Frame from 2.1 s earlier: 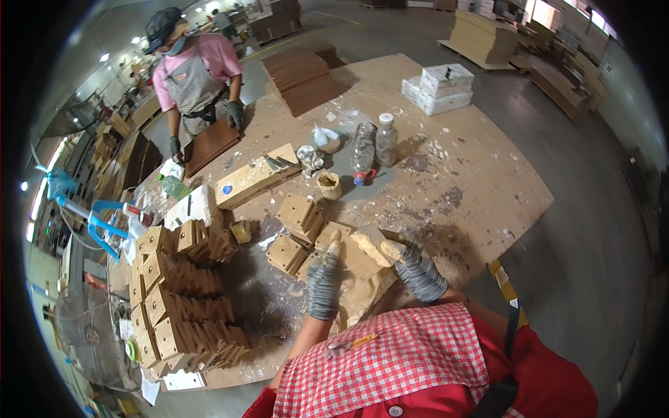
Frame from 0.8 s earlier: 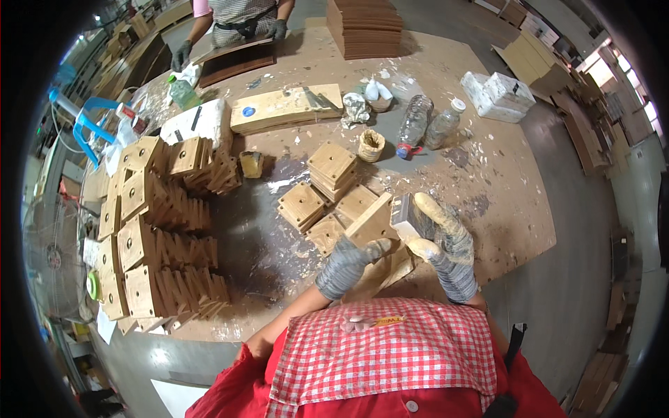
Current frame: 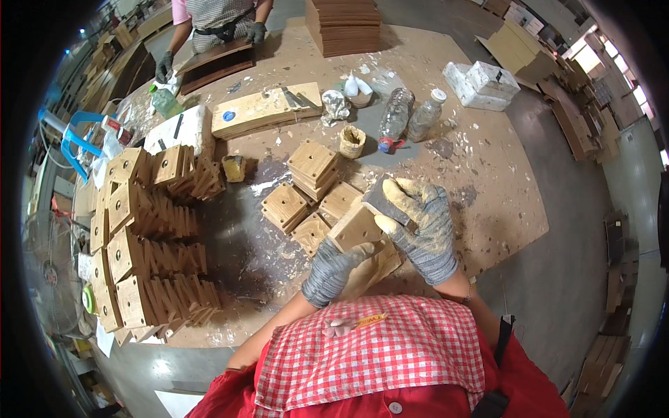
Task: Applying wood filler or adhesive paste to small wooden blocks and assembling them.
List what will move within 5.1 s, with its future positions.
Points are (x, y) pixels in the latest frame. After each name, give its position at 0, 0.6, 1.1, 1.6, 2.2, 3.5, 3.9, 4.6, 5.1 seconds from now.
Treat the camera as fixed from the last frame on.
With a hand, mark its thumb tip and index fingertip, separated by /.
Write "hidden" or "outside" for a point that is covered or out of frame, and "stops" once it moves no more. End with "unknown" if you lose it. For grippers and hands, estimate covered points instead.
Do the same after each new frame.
square wooden block with drilled holes: (355, 227) (346, 224) (347, 209) (345, 205) (352, 240) (322, 214) (319, 227) (348, 249) (359, 266)
gray sanding block: (388, 202) (383, 202) (395, 213) (392, 214) (388, 218) (414, 215) hidden hidden (415, 220)
stained yellowish rag: (373, 271) (373, 271) (373, 271) (373, 271) (373, 271) (373, 271) (364, 240) (379, 218) (349, 230)
left hand: (370, 248)/(370, 230) (336, 232)/(347, 209) (334, 209)/(342, 201) (333, 209)/(339, 199) (343, 248)/(343, 238) (319, 223)/(313, 210) (315, 229)/(311, 219) (350, 249)/(342, 235) (363, 258)/(357, 239)
right hand: (383, 220)/(391, 185) (389, 222)/(384, 193) (391, 230)/(399, 200) (390, 232)/(394, 203) (385, 233)/(391, 203) (406, 224)/(408, 204) (378, 228)/(380, 215) (394, 204)/(392, 197) (355, 235)/(356, 225)

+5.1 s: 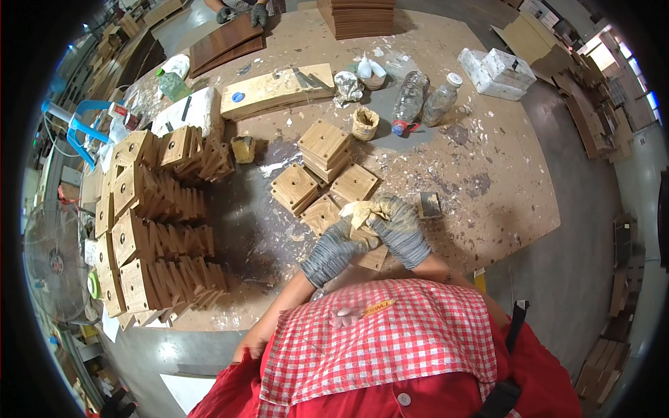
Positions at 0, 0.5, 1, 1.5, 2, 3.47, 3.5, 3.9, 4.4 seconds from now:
square wooden block with drilled holes: (370, 251) (374, 235) (361, 218) (368, 225) (365, 217) (375, 231) (373, 230) (325, 224) (341, 228)
stained yellowish rag: (362, 212) (380, 205) (377, 194) (385, 190) (404, 207) (403, 210) (403, 210) (384, 227) (377, 215)
left hand: (374, 243)/(369, 222) (372, 251)/(373, 239) (368, 230)/(366, 224) (368, 241)/(366, 227) (363, 233)/(362, 215) (377, 238)/(366, 191) (372, 242)/(366, 191) (312, 204)/(321, 187) (329, 215)/(319, 197)
right hand: (367, 218)/(368, 208) (390, 205)/(390, 202) (384, 208)/(385, 192) (388, 194)/(388, 187) (371, 239)/(371, 223) (400, 224)/(392, 219) (398, 227)/(390, 223) (386, 203)/(374, 207) (354, 116)/(355, 112)

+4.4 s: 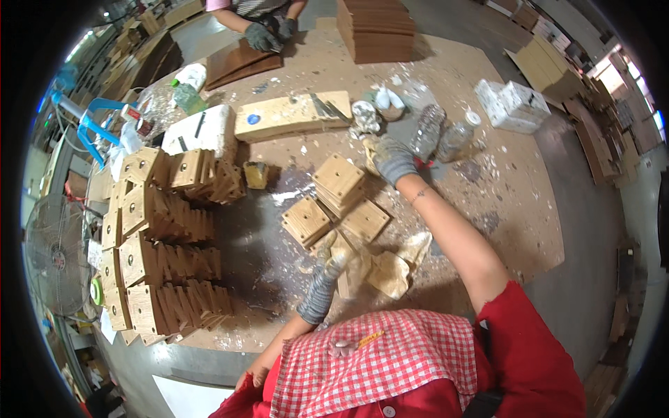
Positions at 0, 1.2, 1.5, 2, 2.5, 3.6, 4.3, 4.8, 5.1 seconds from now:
square wooden block with drilled holes: (350, 268) (366, 256) (364, 257) (364, 274) stops
paste-covered applicator: hidden (403, 218) (402, 233) (410, 244) (409, 250) (407, 253) (408, 253) (414, 258) (415, 260)
left hand: (340, 256)/(330, 233) (380, 269)/(347, 226) (372, 271)/(348, 226) (367, 279)/(373, 246) (366, 282)/(375, 251) (371, 290)/(381, 260) (370, 287)/(376, 253) (371, 282)/(377, 249) (372, 284)/(375, 245)
right hand: (369, 151)/(370, 146) (440, 216)/(428, 204) (430, 244)/(417, 227) (441, 244)/(437, 237) (439, 249)/(438, 238) (440, 253)/(437, 243) (441, 256)/(439, 251) (444, 256)/(442, 253) (444, 259)/(442, 255)

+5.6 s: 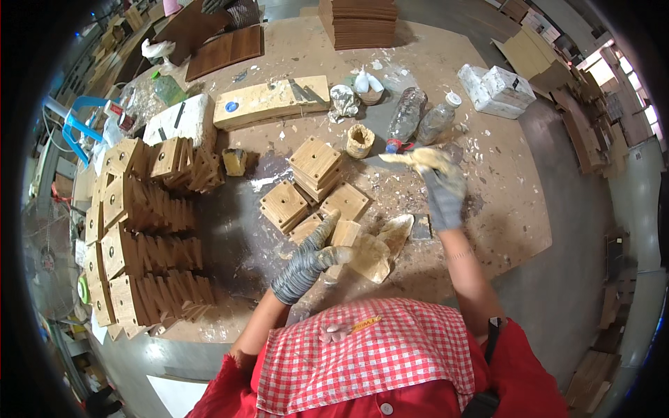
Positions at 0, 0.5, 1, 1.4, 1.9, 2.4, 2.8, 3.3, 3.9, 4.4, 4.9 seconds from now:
square wooden block with drilled holes: (342, 246) (329, 238) (341, 258) (324, 289) (339, 303) (384, 299) (382, 283) (370, 259) (352, 258) (378, 268) (373, 251)
stained yellowish rag: (378, 251) (378, 251) (386, 268) outside outside (522, 353) (523, 300) (484, 267) (399, 211) (386, 244) (388, 283)
paste-covered applicator: (403, 159) (362, 138) hidden hidden hidden hidden hidden hidden hidden hidden hidden
left hand: (351, 253)/(337, 214) (349, 267)/(304, 202) (353, 286)/(322, 225) (354, 319)/(319, 245) (357, 335)/(321, 257) (409, 327)/(359, 255) (407, 313)/(358, 248) (362, 257)/(363, 237) (345, 244)/(334, 226) (412, 308)/(347, 215) (404, 281)/(340, 210)
right hand: (422, 166)/(422, 159) (365, 151)/(368, 135) (386, 234)/(385, 229) (362, 289)/(358, 269) (405, 271)/(392, 242) (455, 239)/(432, 223) (451, 212)/(441, 203) (412, 229)/(412, 213) (390, 199)/(386, 192) (377, 251)/(373, 235) (398, 255)/(387, 246)

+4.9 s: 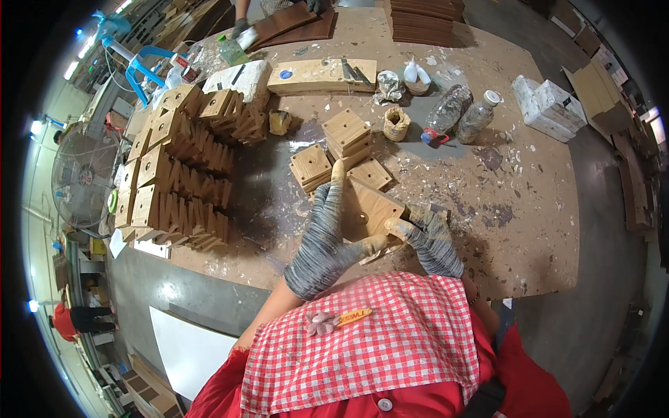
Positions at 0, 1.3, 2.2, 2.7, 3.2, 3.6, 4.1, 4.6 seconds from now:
square wooden block with drilled holes: (368, 212) (357, 201) (351, 210) (340, 199) (342, 199) (343, 202) (356, 214) (353, 194)
gray sanding block: (441, 214) (441, 212) (380, 194) (386, 203) (400, 198) (392, 213) (396, 182) (402, 180)
left hand: (389, 249)/(340, 161) (354, 214)/(355, 201) (355, 223)/(354, 211) (325, 204)/(339, 196) (326, 203)/(338, 192) (339, 209)/(342, 201) (350, 213)/(353, 206) (349, 214)/(347, 195)
right hand: (394, 226)/(389, 218) (430, 219)/(452, 202) (379, 218)/(383, 184) (387, 228)/(389, 195) (397, 217)/(402, 188) (397, 233)/(392, 208) (396, 205)/(396, 175) (401, 200)/(404, 172)

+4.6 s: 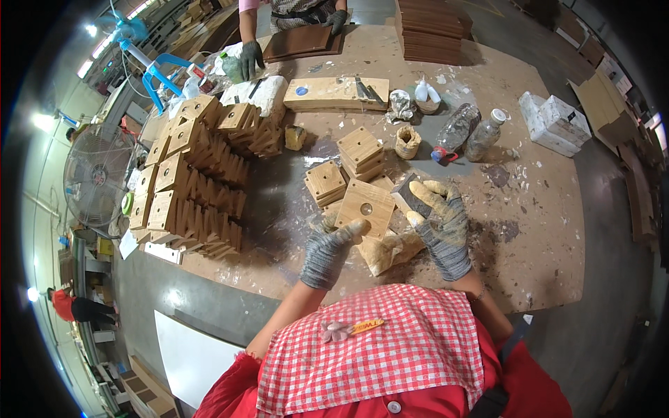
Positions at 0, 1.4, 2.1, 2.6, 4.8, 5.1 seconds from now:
square wooden block with drilled holes: (366, 209) (361, 220) (362, 231) (356, 228) (340, 218) (345, 223)
gray sanding block: (412, 196) (409, 207) (406, 211) (412, 206) hidden (456, 227)
stained yellowish rag: (389, 252) (389, 252) (389, 252) (389, 252) (399, 204) (351, 192)
left hand: (361, 228)/(359, 210) (365, 231)/(358, 210) (355, 248)/(357, 220) (353, 239)/(355, 214) (341, 234)/(335, 214) (359, 230)/(357, 216)
right hand: (411, 216)/(414, 189) (427, 222)/(422, 199) (413, 233)/(418, 201) (417, 229)/(426, 200) (402, 226)/(407, 216) (367, 221)/(370, 210)

